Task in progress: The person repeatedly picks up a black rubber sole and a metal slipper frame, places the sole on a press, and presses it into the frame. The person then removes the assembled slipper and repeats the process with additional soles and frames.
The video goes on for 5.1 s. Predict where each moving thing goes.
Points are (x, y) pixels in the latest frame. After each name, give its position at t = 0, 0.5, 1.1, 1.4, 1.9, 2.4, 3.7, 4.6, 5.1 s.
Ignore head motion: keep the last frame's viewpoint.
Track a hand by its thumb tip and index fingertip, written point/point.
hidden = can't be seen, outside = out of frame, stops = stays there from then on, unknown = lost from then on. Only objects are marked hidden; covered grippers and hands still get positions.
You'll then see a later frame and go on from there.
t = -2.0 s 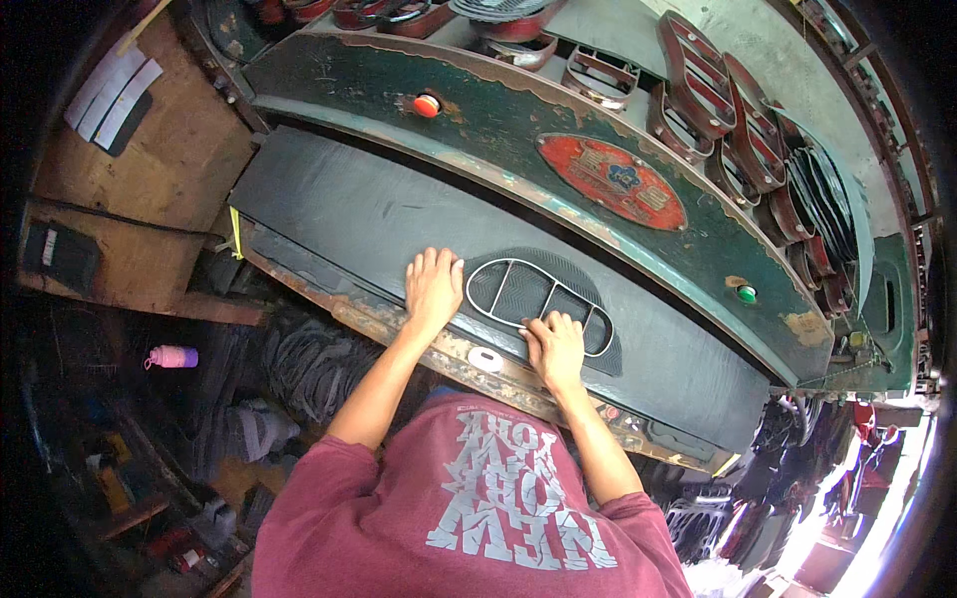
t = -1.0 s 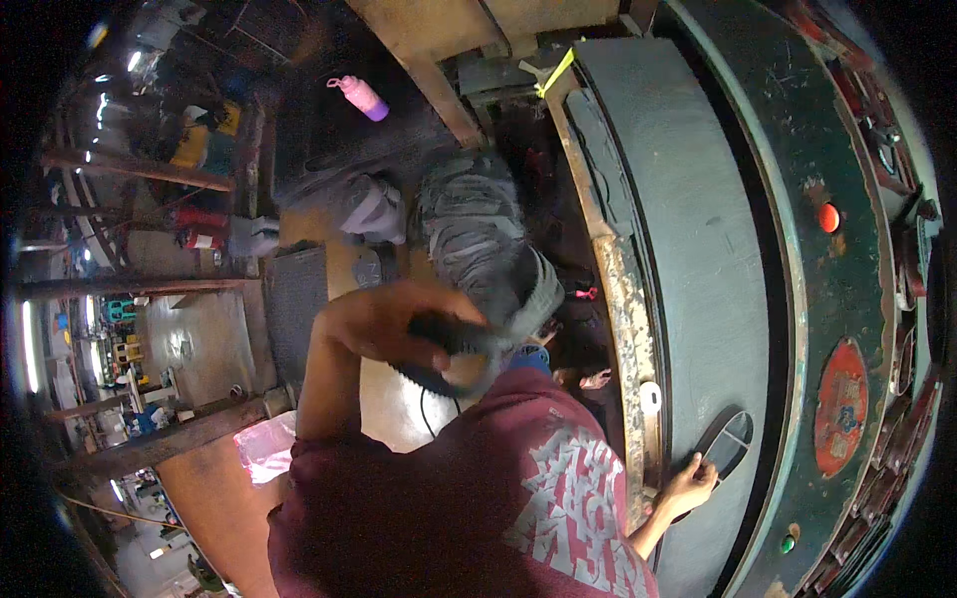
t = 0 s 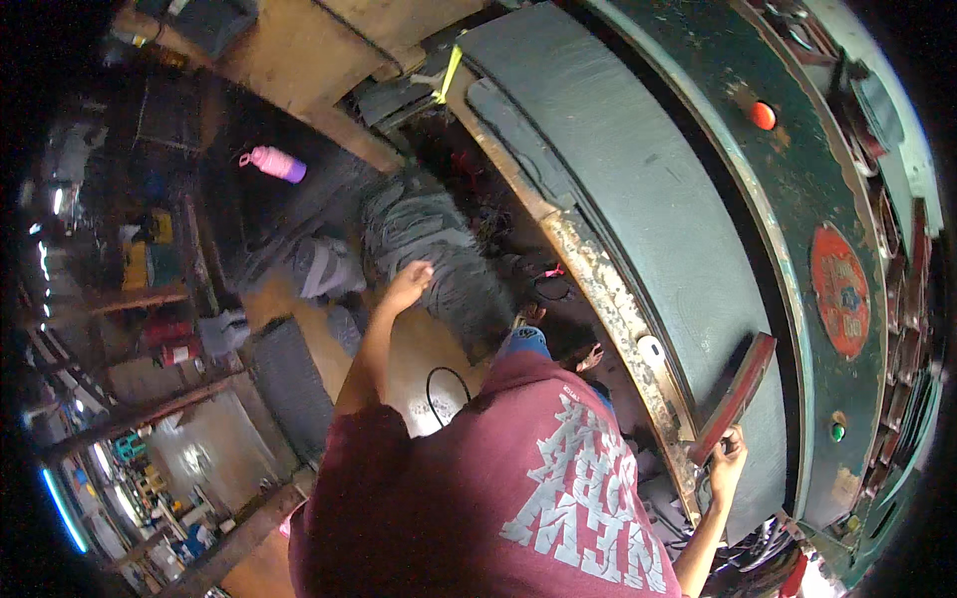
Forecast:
metal sole-shaped cutting frame: (734, 398) (718, 448) (738, 512) (743, 489) (742, 465) (746, 467) (749, 469) stops
cut black rubber sole: (727, 401) (712, 424) (904, 182) (837, 54) (872, 90) stops
black rubber sheet: hidden hidden hidden hidden hidden hidden hidden (736, 369) (665, 334)
ribbed black rubber sheet: hidden hidden hidden hidden hidden hidden hidden (742, 359) (899, 264)
left hand: (434, 274)/(431, 267) (696, 469)/(724, 442) unknown
right hand: (712, 441)/(714, 440) (704, 457)/(700, 441) (714, 509)/(716, 522) (725, 484)/(724, 480) (713, 440)/(718, 438) (719, 439)/(720, 438) (725, 440)/(726, 440) (747, 458)/(716, 389) (693, 418)/(677, 395)

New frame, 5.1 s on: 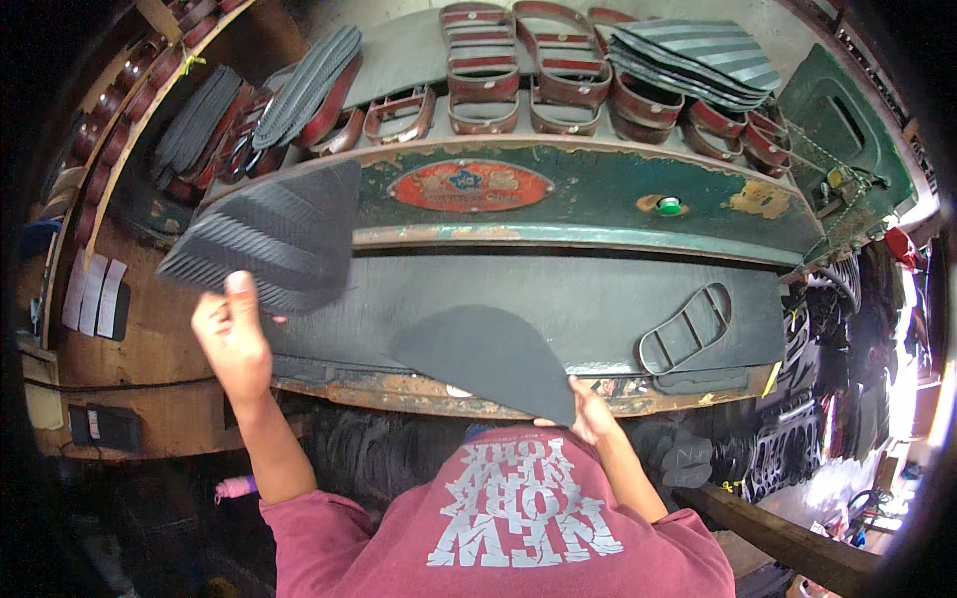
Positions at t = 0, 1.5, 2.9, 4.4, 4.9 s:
metal sole-shaped cutting frame: (683, 329) (683, 329) (683, 329) (698, 329) (530, 314)
black rubber sheet: (486, 359) (463, 369) (498, 343) (514, 326) (508, 324)
ribbed black rubber sheet: (272, 239) (476, 294) (498, 336) (514, 324) (509, 323)
left hand: (238, 274)/(253, 301) (349, 266)/(358, 290) (429, 356)/(416, 342) (438, 354)/(433, 325) (434, 322)/(438, 310)
right hand: (571, 375)/(543, 377) (581, 371)/(552, 371) (568, 354)/(571, 336) (663, 326)/(681, 333) (574, 362)/(571, 354)

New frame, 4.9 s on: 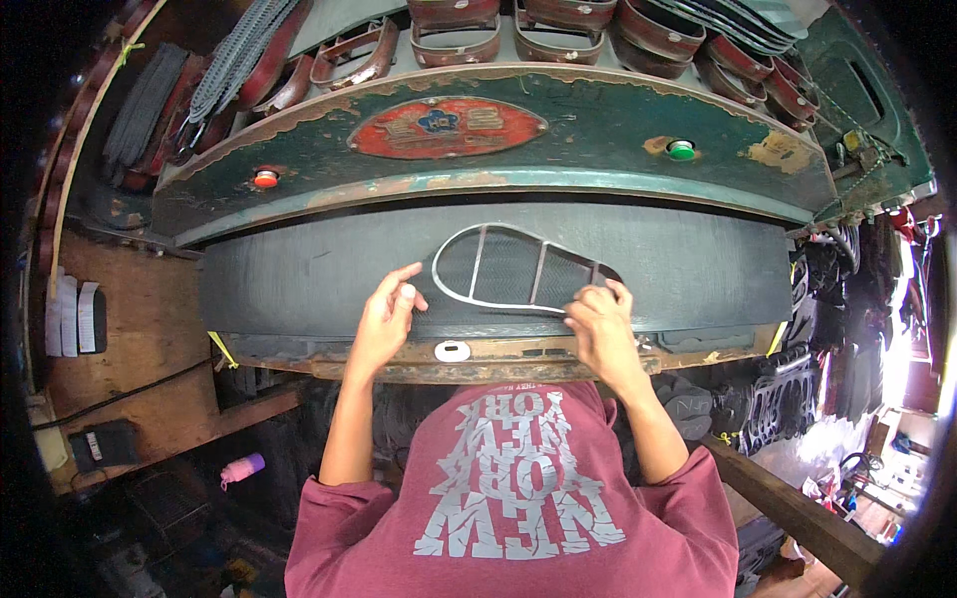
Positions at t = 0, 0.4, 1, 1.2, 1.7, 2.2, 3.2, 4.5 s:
metal sole-shaped cutting frame: (523, 272) (492, 281) (494, 287) (495, 286) (493, 269) stops
gray sliding press table: (486, 277) (486, 277) (486, 277) (486, 277) (486, 277) (486, 277) (486, 277) (457, 260)
left hand: (414, 287)/(419, 271) (416, 297)/(410, 283) (418, 325)/(410, 293) (415, 325)/(410, 293) (402, 302)/(397, 268) (217, 219)/(177, 209) (207, 284)/(179, 272) (424, 327)/(413, 317)
right hand: (574, 323)/(570, 315) (539, 316)/(528, 309) (563, 326)/(578, 275) (567, 324)/(579, 274) (587, 305)/(590, 260) (721, 172)/(779, 145) (731, 249)/(785, 222) (578, 321)/(593, 289)

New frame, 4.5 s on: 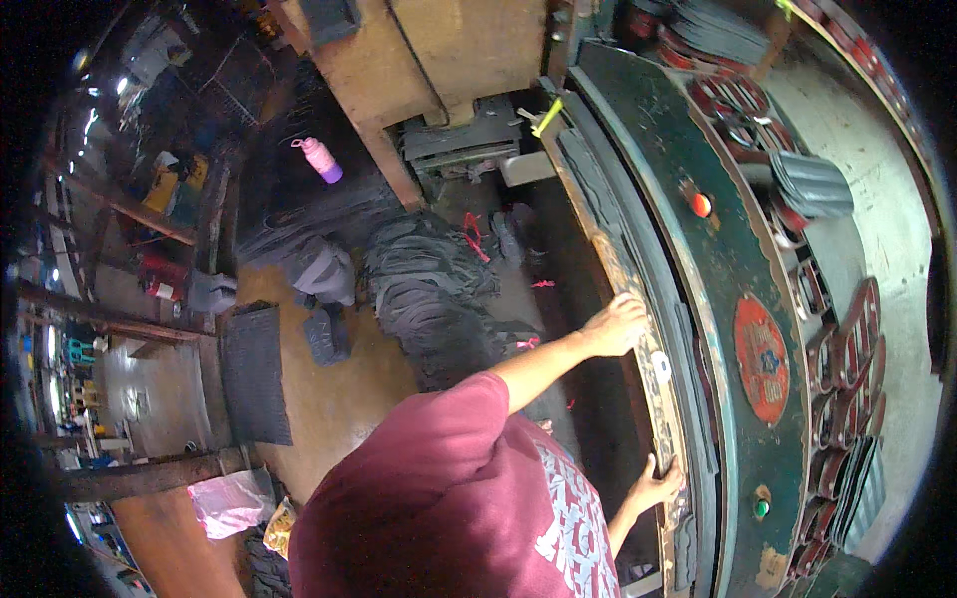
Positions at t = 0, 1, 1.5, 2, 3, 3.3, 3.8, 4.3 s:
metal sole-shaped cutting frame: (712, 386) (712, 386) (712, 386) (677, 401) (690, 434) (682, 447) (684, 452) (684, 506)
black rubber sheet: (680, 387) (680, 387) (680, 387) (680, 387) (477, 256) (455, 276) hidden hidden
ribbed black rubber sheet: (680, 387) (680, 387) (680, 387) (680, 387) (477, 256) (455, 276) hidden hidden
cut black rubber sole: hidden hidden hidden hidden (694, 429) (688, 445) (694, 456) (676, 488)
gray sliding press table: (658, 344) (674, 342) (641, 363) (619, 362) stops
left hand: (635, 338)/(642, 328) (651, 319)/(652, 306) (627, 310)/(626, 307) (633, 319)/(618, 305) (462, 256)/(446, 256) (415, 265)/(411, 265) (445, 302)/(439, 305) (687, 455)/(692, 452)
right hand: (651, 457)/(678, 458) (658, 429)/(682, 436) (632, 438)/(642, 445) (631, 384)/(634, 386) (678, 450)/(687, 442) (659, 491)/(662, 480) (658, 486)/(661, 488) (671, 518)/(669, 503)

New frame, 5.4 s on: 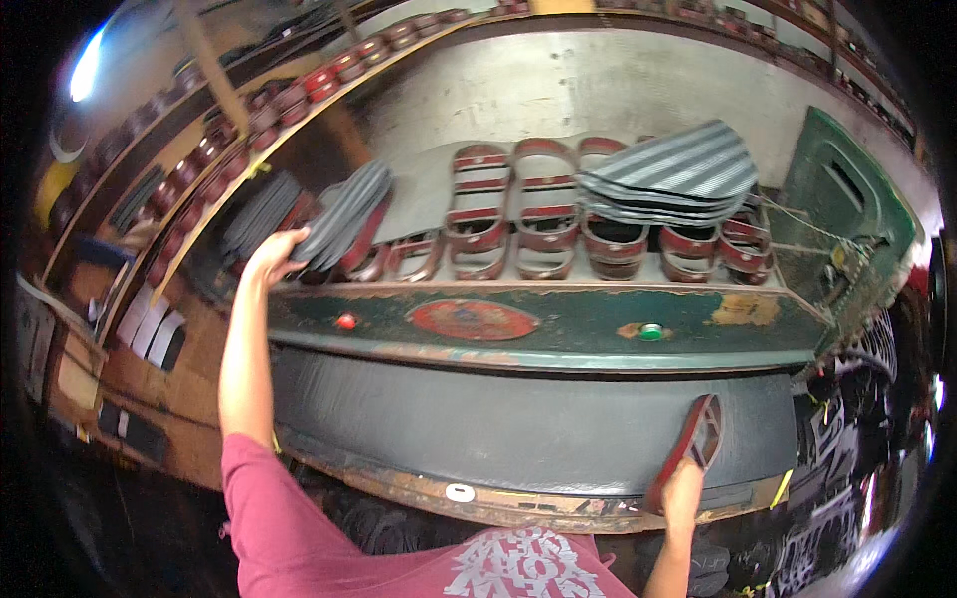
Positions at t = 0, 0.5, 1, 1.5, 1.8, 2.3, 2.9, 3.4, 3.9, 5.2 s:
metal sole-shaped cutting frame: (688, 448) (663, 444) stops
ribbed black rubber sheets: (673, 161) (673, 161) (672, 160) (678, 153) (575, 224) (399, 483) (463, 445) (462, 445) (424, 420) (499, 441)
left hand: (305, 229)/(311, 235) (594, 212)/(601, 161) (608, 196)/(611, 159) (603, 167)/(597, 146) (366, 235)/(359, 206) (348, 485)/(333, 468) (384, 424)/(377, 415) (513, 505)/(534, 479) (343, 396)/(339, 366) (431, 454)/(423, 442)
right hand: (671, 471)/(670, 469) (624, 486)/(630, 467) (617, 486)/(624, 468) (622, 480)/(627, 468) (624, 478)/(628, 467) (634, 475)/(646, 458) (546, 498)/(555, 485) (540, 511)/(537, 492) (537, 487)/(546, 482) (557, 457)/(572, 444)

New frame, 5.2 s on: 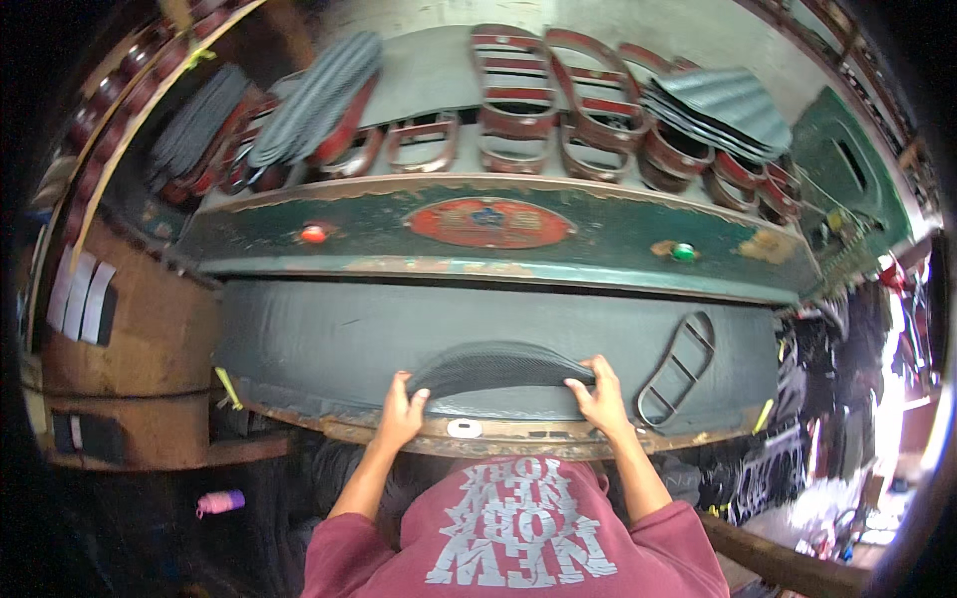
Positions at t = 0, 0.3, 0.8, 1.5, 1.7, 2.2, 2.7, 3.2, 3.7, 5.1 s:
metal sole-shaped cutting frame: (676, 368) (676, 368) (676, 368) (669, 364) (569, 367) (505, 365) (515, 359) (524, 319) (524, 319) hidden
left hand: (424, 391)/(412, 377) (407, 372)/(396, 350) (427, 407)/(421, 381) (441, 381)/(435, 350) (447, 370)/(450, 348) (439, 381)/(429, 365) (434, 400)/(428, 360) (425, 381)/(426, 343) (296, 228)/(259, 203) (282, 251)/(273, 236)
right hand: (569, 382)/(583, 368) (581, 384)/(598, 346) (587, 414)/(591, 382) (669, 414)/(674, 417) (616, 423)/(618, 416) (548, 402)/(544, 390) (569, 406)/(581, 362) (594, 385)/(601, 347) (702, 245)/(752, 226) (691, 251)/(730, 227)

